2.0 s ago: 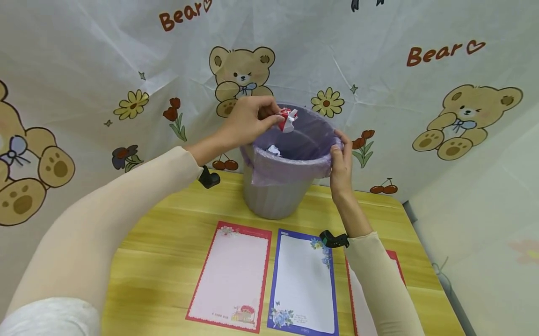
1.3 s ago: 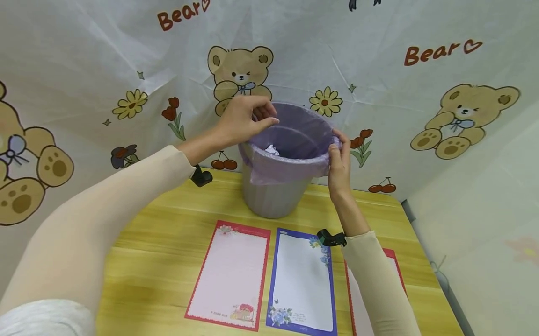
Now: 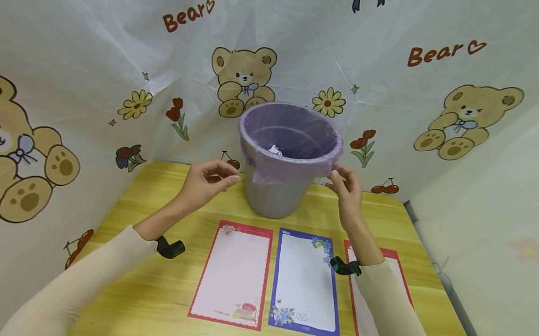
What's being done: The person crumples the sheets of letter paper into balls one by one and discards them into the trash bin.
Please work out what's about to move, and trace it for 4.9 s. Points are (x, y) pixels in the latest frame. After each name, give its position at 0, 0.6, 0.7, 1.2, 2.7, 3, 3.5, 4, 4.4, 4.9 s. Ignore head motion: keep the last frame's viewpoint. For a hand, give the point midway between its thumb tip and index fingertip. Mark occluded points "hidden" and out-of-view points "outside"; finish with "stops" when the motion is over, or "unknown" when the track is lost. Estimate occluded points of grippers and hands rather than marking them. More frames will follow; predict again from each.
red-bordered pink letter paper: (233, 273) (233, 273) (233, 273) (233, 273) (234, 271) (236, 269) (240, 268) (261, 253) (273, 254) (277, 248)
left hand: (239, 178) (233, 230) (230, 241) (223, 264) (222, 267) (222, 270) (223, 263) (238, 246) (247, 246) (251, 230)
right hand: (338, 170) (305, 212) (295, 221) (264, 266) (258, 273) (261, 275) (266, 270) (291, 250) (307, 247) (315, 235)

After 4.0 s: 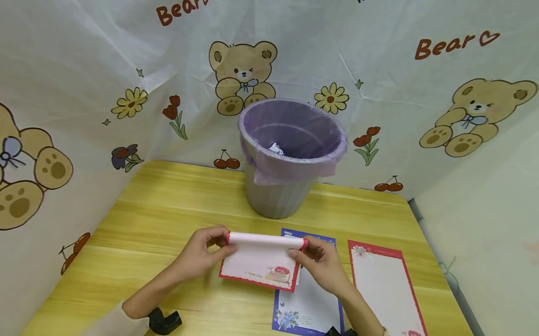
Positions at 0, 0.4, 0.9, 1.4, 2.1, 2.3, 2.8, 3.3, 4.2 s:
red-bordered pink letter paper: (263, 258) (275, 259) (279, 253) (281, 254) (278, 259) (277, 259) (274, 260) (276, 260) (283, 258)
left hand: (239, 249) (248, 249) (252, 233) (253, 236) (252, 243) (251, 243) (269, 246) (275, 246) (276, 250)
right hand: (294, 253) (309, 250) (318, 237) (319, 240) (317, 250) (314, 249) (291, 250) (288, 247) (293, 242)

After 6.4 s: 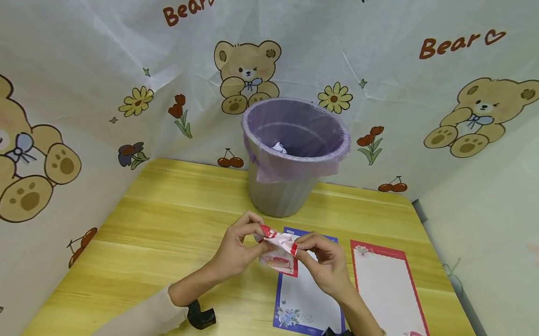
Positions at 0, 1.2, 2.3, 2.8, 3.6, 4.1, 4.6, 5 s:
left hand: (276, 245) (277, 256) (274, 253) (276, 247) (280, 258) (274, 261) stops
right hand: (299, 253) (298, 256) (287, 256) (290, 260) (291, 264) (289, 262) (286, 257) (286, 258)

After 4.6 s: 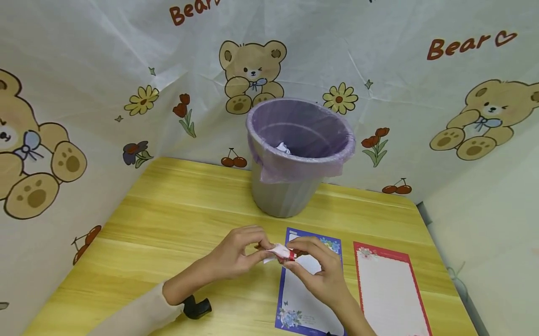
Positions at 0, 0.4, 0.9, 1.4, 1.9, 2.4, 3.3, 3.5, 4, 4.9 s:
red-bordered pink letter paper: (280, 253) (283, 254) (285, 255) (288, 250) (284, 247) (282, 257) (283, 242) (283, 249) (277, 254) (275, 252)
left hand: (274, 256) (278, 258) (280, 260) (284, 253) (279, 253) (278, 252) (279, 237) (284, 246) (279, 254) (273, 254)

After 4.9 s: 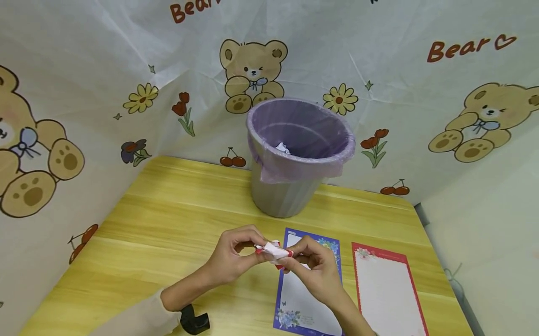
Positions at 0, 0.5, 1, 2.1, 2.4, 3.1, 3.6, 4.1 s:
red-bordered pink letter paper: (275, 252) (270, 248) (264, 247) (265, 250) (263, 250) (260, 244) (260, 232) (260, 218)
left hand: (273, 255) (267, 248) (261, 247) (262, 250) (260, 250) (255, 245) (256, 233) (255, 220)
right hand: (290, 260) (300, 246) (330, 206) (352, 134) stops

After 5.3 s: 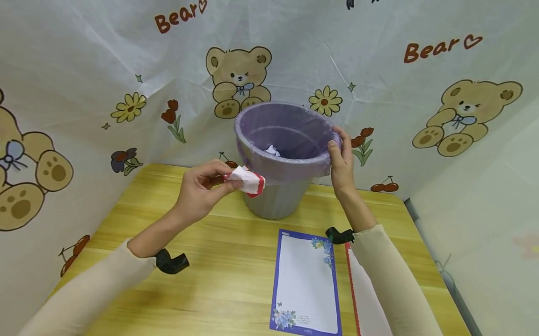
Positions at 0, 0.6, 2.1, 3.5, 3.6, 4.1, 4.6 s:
red-bordered pink letter paper: (248, 180) (252, 158) (269, 104) hidden hidden hidden hidden
left hand: (242, 183) (245, 160) (270, 101) (285, 116) (283, 116) (268, 108) (243, 118)

